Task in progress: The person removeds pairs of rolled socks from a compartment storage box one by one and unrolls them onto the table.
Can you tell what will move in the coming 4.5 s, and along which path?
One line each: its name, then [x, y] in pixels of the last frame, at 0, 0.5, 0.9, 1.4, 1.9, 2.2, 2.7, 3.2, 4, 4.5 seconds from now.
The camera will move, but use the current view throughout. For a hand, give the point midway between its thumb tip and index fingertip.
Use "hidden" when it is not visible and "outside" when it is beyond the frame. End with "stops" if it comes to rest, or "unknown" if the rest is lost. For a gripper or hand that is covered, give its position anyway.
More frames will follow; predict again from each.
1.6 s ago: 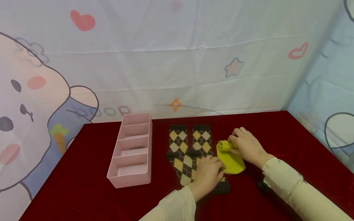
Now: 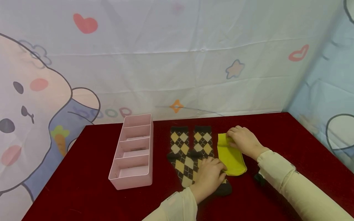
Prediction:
yellow sock with bear design: [231, 156] [231, 155] [231, 154] [231, 152] [232, 151] [231, 151] [231, 151] stops
right hand: [224, 139] [223, 137] [224, 133] [224, 128] [225, 128] [224, 129] [224, 127] [223, 123] [223, 119] [225, 119]

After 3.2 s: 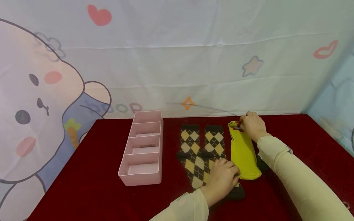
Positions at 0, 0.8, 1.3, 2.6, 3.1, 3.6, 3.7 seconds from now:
right hand: [236, 123] [236, 119] [238, 119] [241, 123] [240, 120] [242, 115] [243, 114]

